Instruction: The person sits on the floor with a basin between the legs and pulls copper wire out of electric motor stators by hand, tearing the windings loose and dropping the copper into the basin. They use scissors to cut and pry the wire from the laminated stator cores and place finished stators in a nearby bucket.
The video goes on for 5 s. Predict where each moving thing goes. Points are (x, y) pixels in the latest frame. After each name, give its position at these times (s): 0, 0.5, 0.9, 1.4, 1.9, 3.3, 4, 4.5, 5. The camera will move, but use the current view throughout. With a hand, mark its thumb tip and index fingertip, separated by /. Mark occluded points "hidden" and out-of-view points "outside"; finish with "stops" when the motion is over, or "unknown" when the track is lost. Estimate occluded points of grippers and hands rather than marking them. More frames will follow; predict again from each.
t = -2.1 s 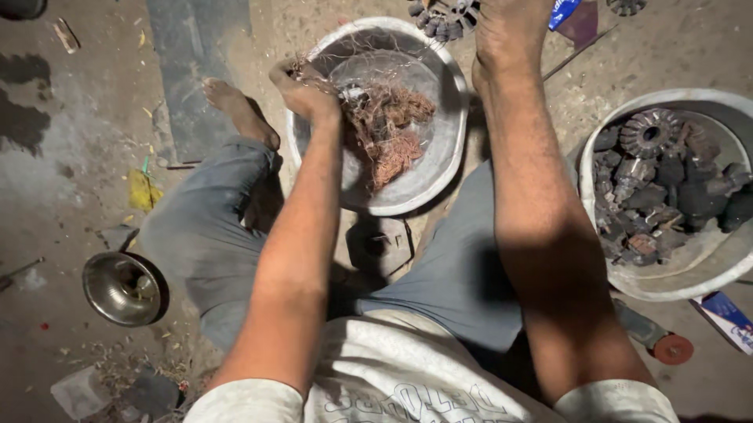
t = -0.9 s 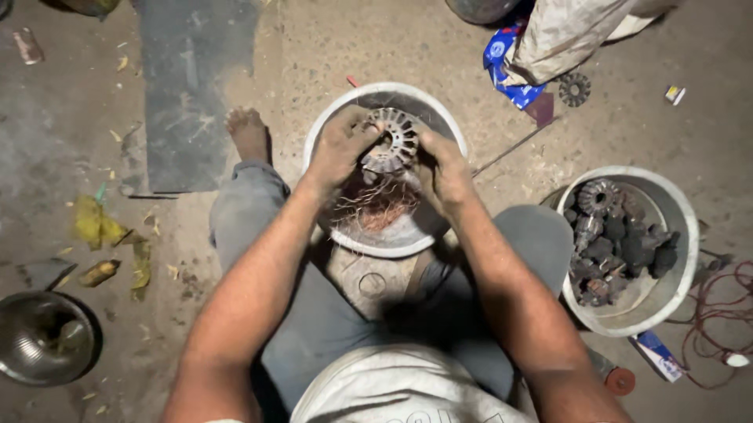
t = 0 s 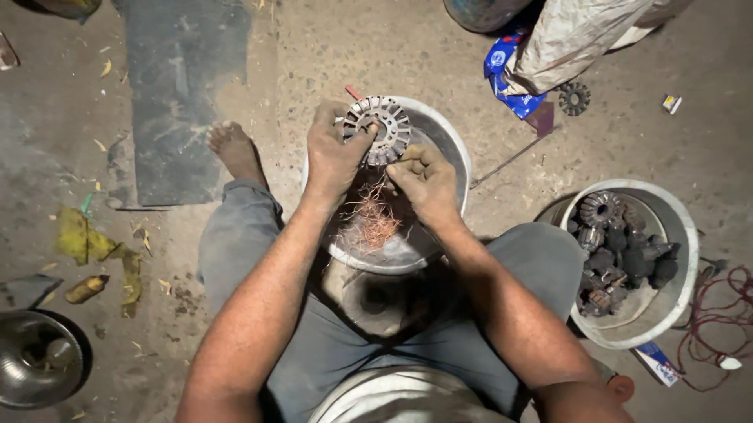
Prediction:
round slotted motor stator: (376, 130) (377, 128) (334, 103) (362, 118) (375, 131) (389, 138) (391, 135) (400, 135) (405, 148)
left hand: (376, 128)/(358, 110) (370, 124)/(360, 92) (326, 97)/(317, 77) (354, 112)/(348, 86) (370, 123)/(365, 97) (383, 137)/(383, 114) (382, 145)/(374, 109) (370, 136)/(376, 121) (365, 118)/(383, 135)
right hand: (393, 170)/(398, 166) (401, 173)/(401, 176) (406, 186)/(403, 194) (404, 171)/(394, 170) (391, 170)/(393, 170) (415, 169)/(406, 156) (422, 165)/(415, 145) (424, 158)/(410, 149) (448, 134)/(422, 165)

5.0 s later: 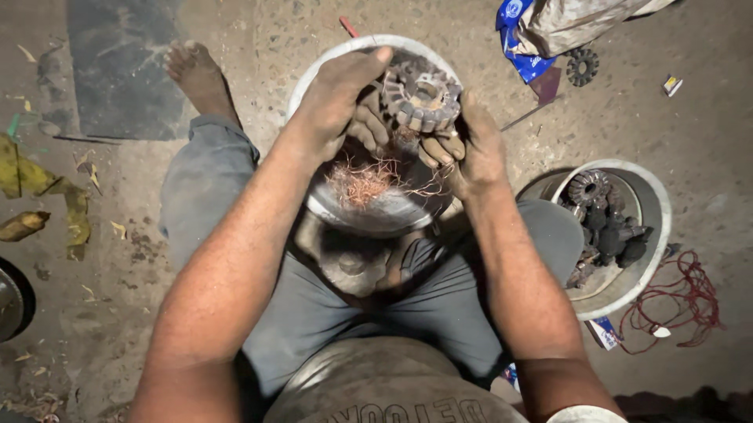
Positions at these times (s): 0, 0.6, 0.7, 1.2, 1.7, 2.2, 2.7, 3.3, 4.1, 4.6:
round slotted motor stator: (421, 98) (413, 103) (409, 101) (403, 94) (385, 101) (374, 79) (386, 100) (397, 110) (386, 110) (395, 112)
left hand: (380, 52)/(394, 78) (382, 91)/(401, 96) (376, 86)/(397, 94) (366, 66)/(387, 81) (355, 48)/(387, 75) (355, 40)/(367, 41) (372, 71)/(407, 70) (394, 85)/(405, 67) (370, 76)/(387, 64) (383, 78)/(393, 65)
right hand: (474, 86)/(438, 120) (455, 86)/(424, 114) (454, 88)/(420, 119) (452, 91)/(414, 127) (412, 132)/(401, 121) (396, 136)/(404, 137) (413, 130)/(409, 133) (411, 144)/(415, 146) (396, 139)/(397, 136) (414, 141)/(418, 140)

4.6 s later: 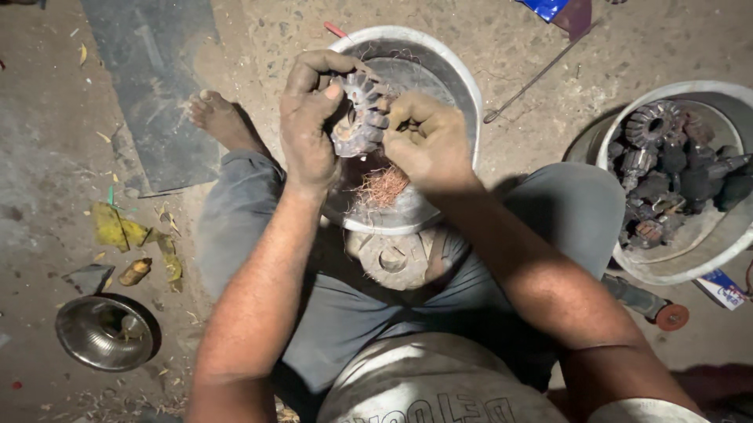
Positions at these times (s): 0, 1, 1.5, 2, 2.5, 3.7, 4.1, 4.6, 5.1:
round slotted motor stator: (356, 114) hidden hidden hidden (324, 179) (397, 156) (413, 154) (423, 138) (427, 139)
orange-handled scissors: hidden hidden hidden hidden hidden (680, 244) outside (536, 203) (531, 182)
right hand: (392, 135)/(394, 133) (403, 138)/(407, 113) unknown

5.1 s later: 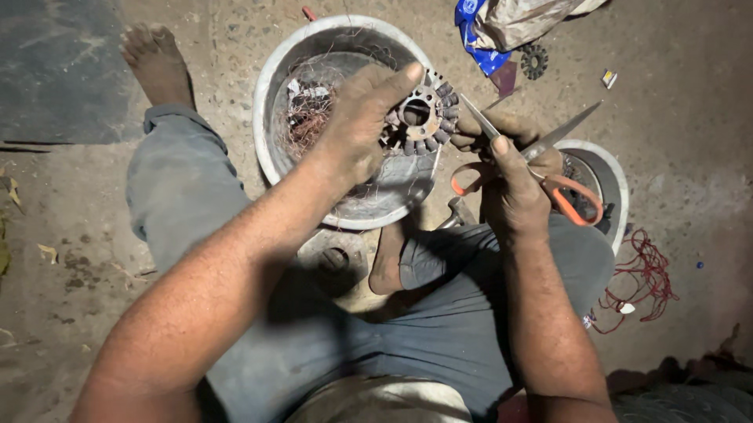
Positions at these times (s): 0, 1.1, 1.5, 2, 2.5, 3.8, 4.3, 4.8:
round slotted motor stator: (419, 113) (431, 119) (421, 123) (422, 128) (426, 123) (437, 130) (427, 143) (419, 139)
orange-handled scissors: (521, 165) (510, 138) (536, 153) (528, 147) (517, 134) (519, 144) (545, 155) (493, 183)
left hand: (413, 78)/(408, 88) (438, 120)/(438, 71) (441, 126)/(440, 98) (444, 131)/(442, 105) (443, 132)/(448, 106) (445, 144)/(462, 111) (449, 139)/(440, 117) (437, 121)/(430, 107)
right hand: (497, 144)/(489, 119) (487, 123)/(490, 94) (517, 138)/(512, 130) (510, 134)/(502, 128) (515, 119)/(494, 122) (529, 121)/(509, 122) (496, 139)/(490, 131) (463, 186)/(456, 128)

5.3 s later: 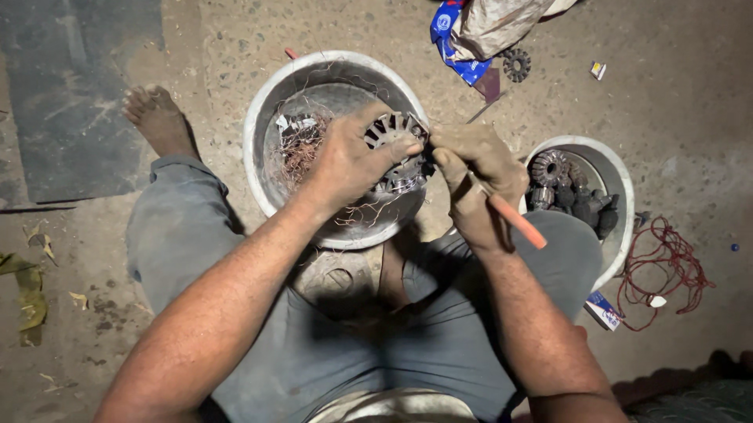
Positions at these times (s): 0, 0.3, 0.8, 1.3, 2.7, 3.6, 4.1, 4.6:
round slotted motor stator: (397, 152) (398, 156) (392, 150) (389, 147) (377, 146) (372, 161) (374, 149) (382, 154)
orange-handled scissors: (480, 188) (500, 156) (479, 157) (437, 145) (425, 142) (396, 153) (402, 141) (433, 152)
left hand: (417, 145)/(408, 118) (415, 168)/(408, 136) (410, 156)/(400, 123) (405, 159)/(397, 124) (388, 152)/(381, 120) (381, 174)/(372, 151) (381, 166)/(377, 138) (383, 171)/(389, 135)
right hand: (439, 151)/(440, 140) (482, 130)/(474, 129) (454, 143)/(450, 141) (428, 151)/(429, 147) (410, 146)/(413, 142) (402, 165)/(409, 153) (405, 156)/(418, 151) (414, 151)/(413, 153)

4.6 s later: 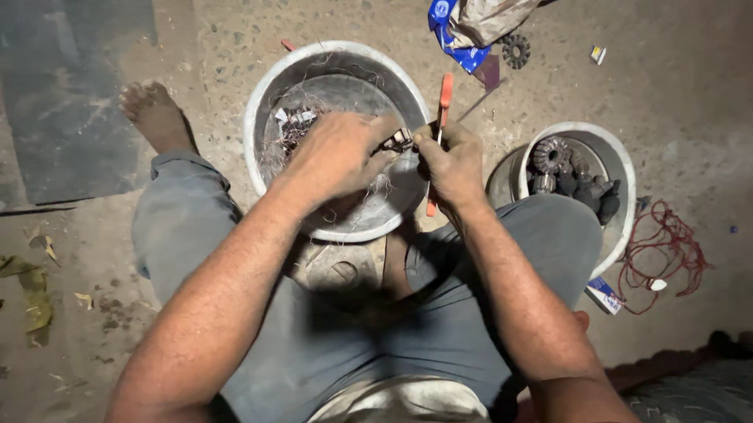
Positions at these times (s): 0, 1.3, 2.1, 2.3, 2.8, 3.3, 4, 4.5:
round slotted motor stator: (391, 142) (390, 150) (367, 112) (364, 110) (344, 98) (356, 119) (358, 109) (352, 108)
orange-handled scissors: (440, 139) (469, 123) (411, 145) (423, 147) (435, 134) (417, 146) (433, 137) (408, 145)
left hand: (392, 159)/(397, 122) (378, 98)/(399, 112) (380, 108)/(366, 73) (365, 98)/(355, 68) (318, 61)/(340, 62) (327, 71)/(353, 86) (345, 70)/(349, 79) (358, 86)/(340, 66)
right hand: (421, 138)/(420, 140) (436, 142)/(439, 136) (411, 152)/(417, 142) (412, 162)/(413, 150) (396, 145)/(403, 129) (387, 142)/(393, 140) (395, 138)/(399, 136) (388, 144)/(401, 143)

